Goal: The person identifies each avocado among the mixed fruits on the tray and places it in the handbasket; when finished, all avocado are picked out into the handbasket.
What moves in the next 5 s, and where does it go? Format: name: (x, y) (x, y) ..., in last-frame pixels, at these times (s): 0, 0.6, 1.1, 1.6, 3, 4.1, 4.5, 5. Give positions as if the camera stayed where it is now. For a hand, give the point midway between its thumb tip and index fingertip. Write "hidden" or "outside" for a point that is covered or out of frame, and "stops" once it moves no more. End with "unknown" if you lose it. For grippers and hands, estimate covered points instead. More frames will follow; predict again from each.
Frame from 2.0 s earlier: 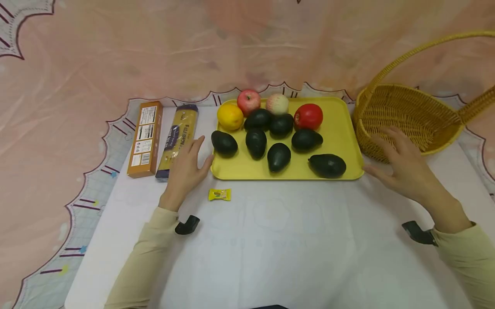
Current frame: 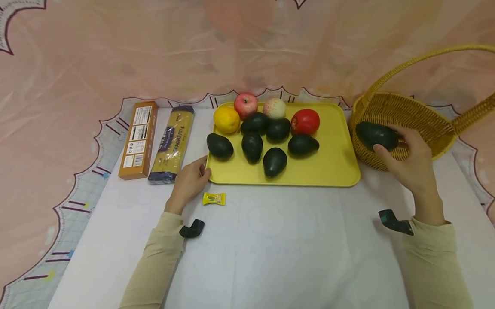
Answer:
dark green avocado: (377, 136) (383, 142) (381, 145) stops
dark green avocado: (302, 146) (302, 146) (302, 146) (302, 146) (302, 146) (295, 148) (299, 148) (316, 136)
right hand: (375, 139) (380, 140) (373, 143) (372, 138) (305, 147) (296, 151) (301, 146) (322, 134)

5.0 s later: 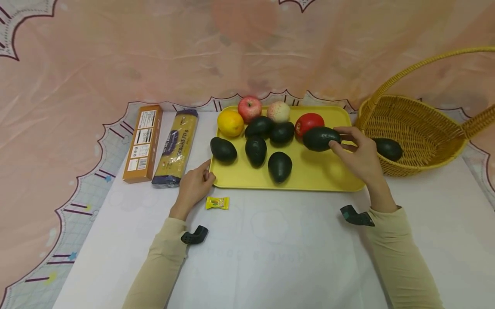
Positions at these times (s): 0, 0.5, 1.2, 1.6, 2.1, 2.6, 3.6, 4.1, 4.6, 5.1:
dark green avocado: (321, 139) (351, 129) (394, 125) (401, 127) (392, 126) (386, 122) (376, 124) stops
right hand: (327, 138) (361, 129) (404, 127) (409, 130) (400, 129) (392, 124) (377, 128) (378, 125) (374, 125) (351, 135)

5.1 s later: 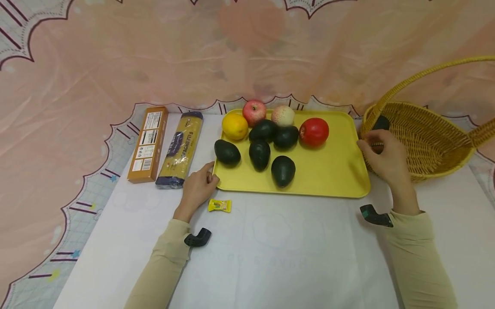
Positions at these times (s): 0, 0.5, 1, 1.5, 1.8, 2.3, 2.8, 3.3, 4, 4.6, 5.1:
dark green avocado: (283, 171) (283, 171) (283, 171) (284, 169) (288, 168) (300, 158) (321, 150) (340, 141) (384, 133) (417, 136) (419, 143)
right hand: (355, 140) (319, 151) (282, 167) (273, 171) (277, 169) (290, 158) (310, 146) (332, 137) (380, 128) (415, 131) (417, 136)

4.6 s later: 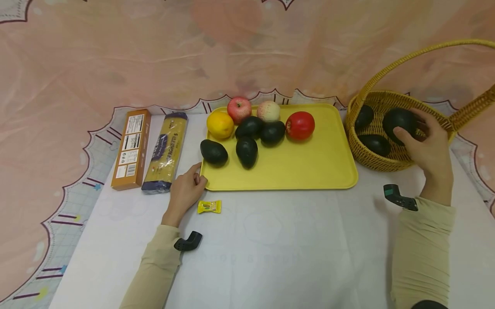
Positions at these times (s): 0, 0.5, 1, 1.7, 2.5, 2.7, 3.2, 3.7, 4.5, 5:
dark green avocado: (400, 124) (402, 132) (400, 139) (396, 144) (395, 146) stops
right hand: (398, 120) (400, 125) (399, 131) (394, 132) (377, 123) (366, 124) (331, 130) (298, 143) (265, 140) (259, 139)

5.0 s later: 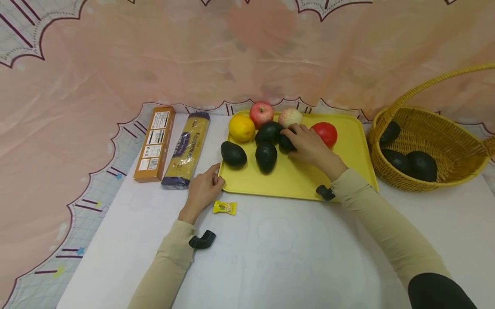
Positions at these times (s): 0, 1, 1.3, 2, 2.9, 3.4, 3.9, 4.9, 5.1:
dark green avocado: (289, 142) (299, 142) (310, 142) (342, 141) (380, 142) (404, 142) (424, 143) (448, 145) (447, 147)
right hand: (280, 145) (287, 143) (299, 141) (330, 137) (369, 136) (393, 135) (417, 135) (444, 137) (442, 139)

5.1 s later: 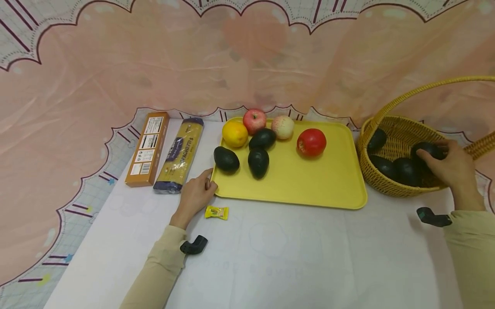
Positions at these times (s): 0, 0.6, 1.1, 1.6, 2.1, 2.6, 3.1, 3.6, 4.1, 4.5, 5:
dark green avocado: (429, 153) (427, 156) (423, 156) (417, 156) (421, 157) stops
dark green avocado: (258, 162) (258, 162) (258, 162) (258, 162) (258, 162) (258, 162) (258, 162) (258, 162) (258, 162) (259, 164) (272, 158)
right hand: (425, 146) (421, 149) (419, 149) (412, 148) (373, 148) (336, 148) (302, 152) (276, 157) (257, 158) (253, 162) (267, 155)

